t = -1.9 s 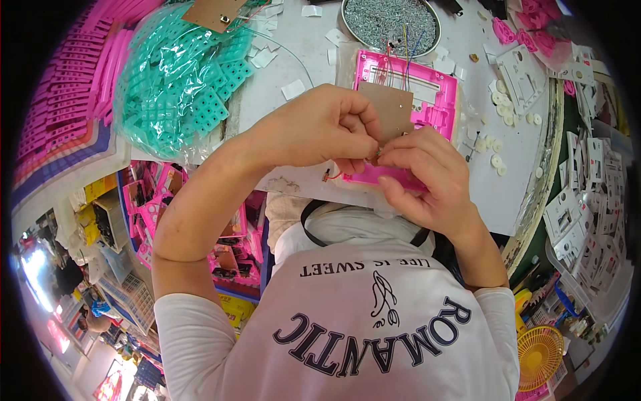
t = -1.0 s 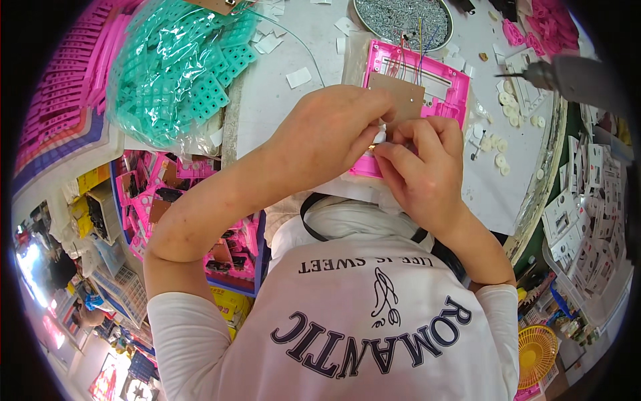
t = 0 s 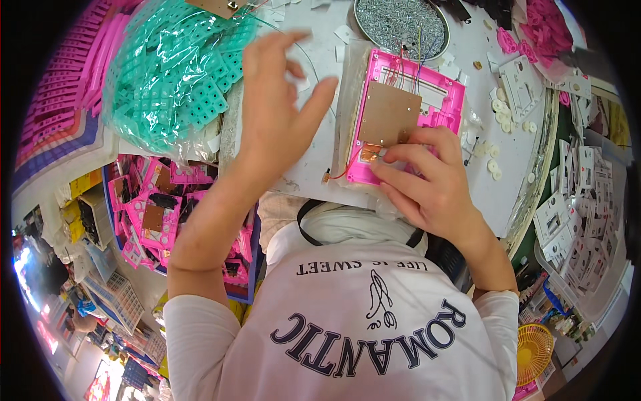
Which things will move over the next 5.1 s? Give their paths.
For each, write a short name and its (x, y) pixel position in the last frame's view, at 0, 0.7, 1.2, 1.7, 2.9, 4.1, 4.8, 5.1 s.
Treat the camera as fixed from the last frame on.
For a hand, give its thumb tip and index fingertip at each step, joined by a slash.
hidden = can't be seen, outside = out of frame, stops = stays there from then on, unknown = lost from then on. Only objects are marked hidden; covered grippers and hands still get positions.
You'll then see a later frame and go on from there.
left hand: (333, 89)/(320, 58) (379, 115)/(383, 128) (385, 159)/(388, 153) (399, 179)/(404, 173) (384, 200)/(420, 188) (399, 58)/(394, 42) (378, 79)/(386, 72) (391, 78)/(396, 63)
right hand: (386, 183)/(380, 161) (379, 194)/(380, 155) (406, 193)/(412, 159) (426, 185)/(435, 169) (419, 197)/(425, 184) (398, 114)/(394, 100) (410, 57)/(402, 43) (433, 87)/(437, 79)

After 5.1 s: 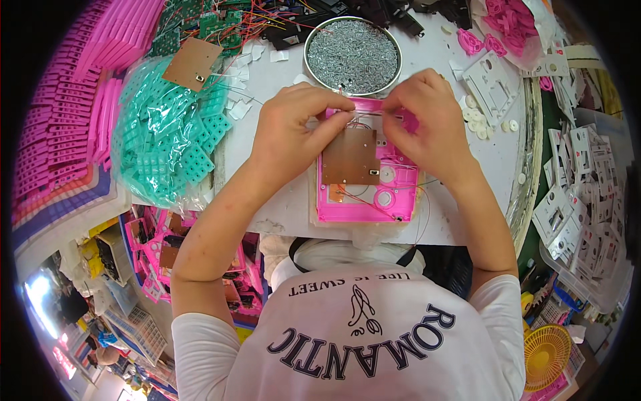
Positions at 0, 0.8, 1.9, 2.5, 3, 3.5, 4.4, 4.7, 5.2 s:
left hand: (344, 119)/(346, 103) (370, 122)/(366, 115) (363, 116)/(362, 109) (374, 142)/(377, 134) (374, 136)/(370, 131) (373, 132)/(369, 126) (373, 94)/(367, 86) (350, 98)/(339, 91) (357, 127)/(350, 121)
right hand: (388, 117)/(388, 108) (394, 134)/(390, 117) (385, 144)/(386, 140) (389, 176)/(389, 166) (396, 161)/(396, 152) (393, 144)/(391, 136) (396, 172)/(380, 133) (391, 176)/(384, 143) (379, 129)/(378, 116)

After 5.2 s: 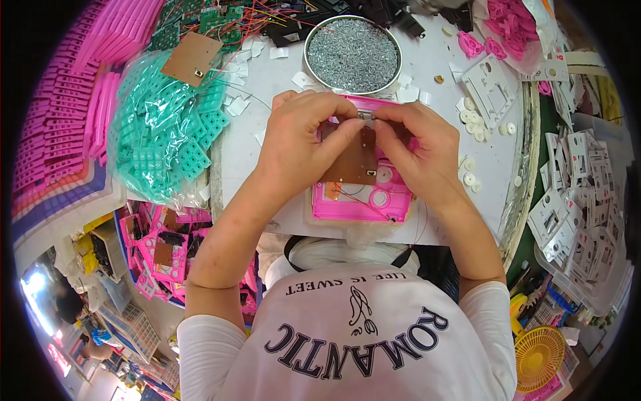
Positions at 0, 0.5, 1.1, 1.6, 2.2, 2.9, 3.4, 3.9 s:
black plastic module: hidden hidden hidden hidden (367, 157) (357, 143) (364, 146) (373, 149)
left hand: (356, 127)/(349, 120) (348, 141)/(350, 135) (343, 140)/(341, 135) (346, 135)/(344, 132) (326, 118)/(324, 113) (328, 127)/(327, 121) (340, 136)/(341, 128) (346, 147)/(348, 136)
right hand: (377, 129)/(377, 116) (437, 130)/(429, 105) (461, 39)/(472, 29) (490, 26)/(496, 19) (362, 156)/(346, 119) (390, 155)/(381, 124) (391, 164)/(388, 128) (387, 162)/(384, 133)

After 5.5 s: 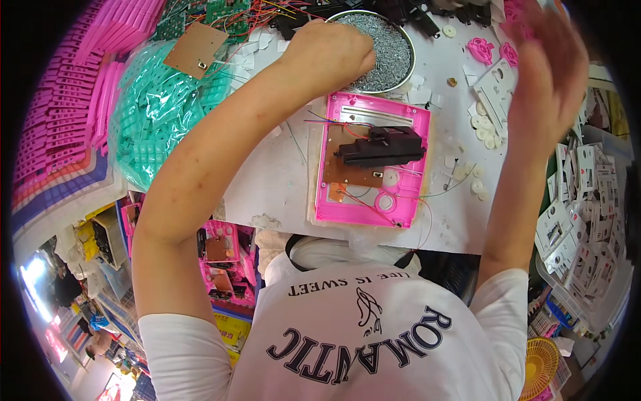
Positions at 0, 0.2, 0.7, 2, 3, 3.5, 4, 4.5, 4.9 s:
black plastic module: (381, 148) (381, 148) (381, 148) (372, 146) (386, 116) (380, 116) (384, 116) (383, 127) (417, 130)
gray electric screwdriver: hidden hidden (554, 195) (532, 189) hidden hidden hidden hidden hidden
left hand: (366, 55)/(353, 56) (384, 78)/(373, 76) (380, 158)/(381, 152) (372, 171)/(368, 135) (364, 160)/(329, 108) (365, 168)/(364, 112) (363, 162)/(370, 111) (359, 162)/(371, 123) (370, 59)/(364, 52)

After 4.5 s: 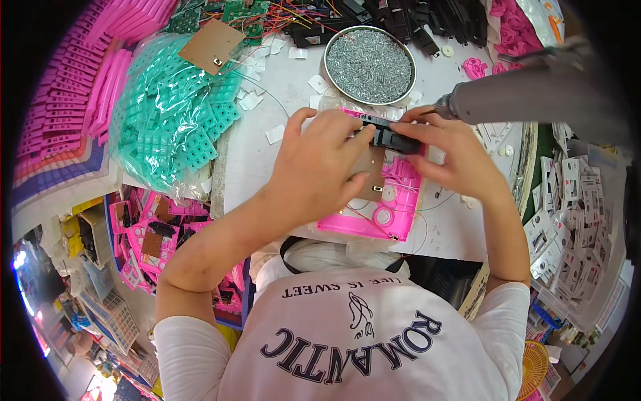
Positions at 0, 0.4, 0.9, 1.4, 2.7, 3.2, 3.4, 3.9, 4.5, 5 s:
pink toy housing with circuit board: (373, 176) (373, 176) (373, 176) (373, 176) (393, 177) (148, 264) (163, 240) stops
black plastic module: (386, 135) (418, 138) (418, 138) (418, 138) (381, 140) (153, 228) (174, 222) (167, 229) (154, 244) (154, 244)
gray electric screwdriver: (536, 92) (555, 51) (555, 140) (559, 163) (549, 66) stops
round pink plastic piece: (500, 68) (500, 68) (500, 68) (500, 68) (500, 68) (513, 82) (513, 85) (510, 142) (387, 189) (390, 191)
left hand: (359, 168)/(372, 132) (370, 72)/(365, 66) (400, 135)/(399, 129) (409, 147)/(403, 143) (347, 168)/(349, 130) (134, 264)/(130, 260) (151, 264)/(146, 267) (176, 234)/(167, 236) (363, 239)/(379, 204) (320, 208)/(342, 155)
right hand: (423, 152)/(409, 125) (552, 29)/(539, 6) (550, 143)/(541, 73) (529, 165)/(530, 98) (565, 70)/(533, 35) (506, 67)/(505, 60) (505, 68)/(510, 64) (518, 130)/(522, 118) (402, 187)/(405, 175) (405, 184)/(410, 179)

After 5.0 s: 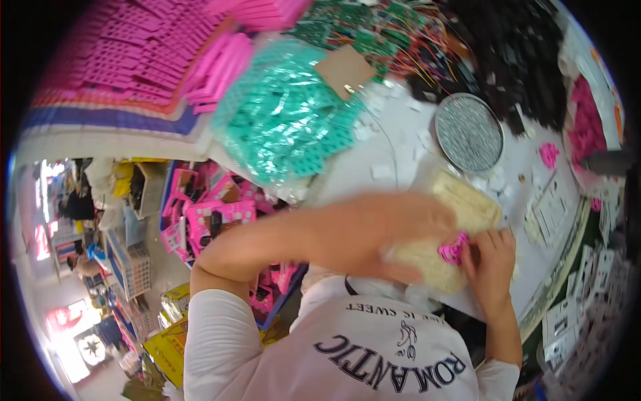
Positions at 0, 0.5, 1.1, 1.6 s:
empty pink toy housing: hidden (207, 65) (181, 138) (455, 157)
white printed panel: hidden hidden (589, 261) (605, 284)
left hand: (407, 250)/(436, 212) (211, 58)/(209, 62) (210, 168)/(244, 107) (431, 220)/(414, 152)
right hand: (468, 246)/(474, 243) (467, 253)/(472, 243) (582, 257)/(590, 252) unknown

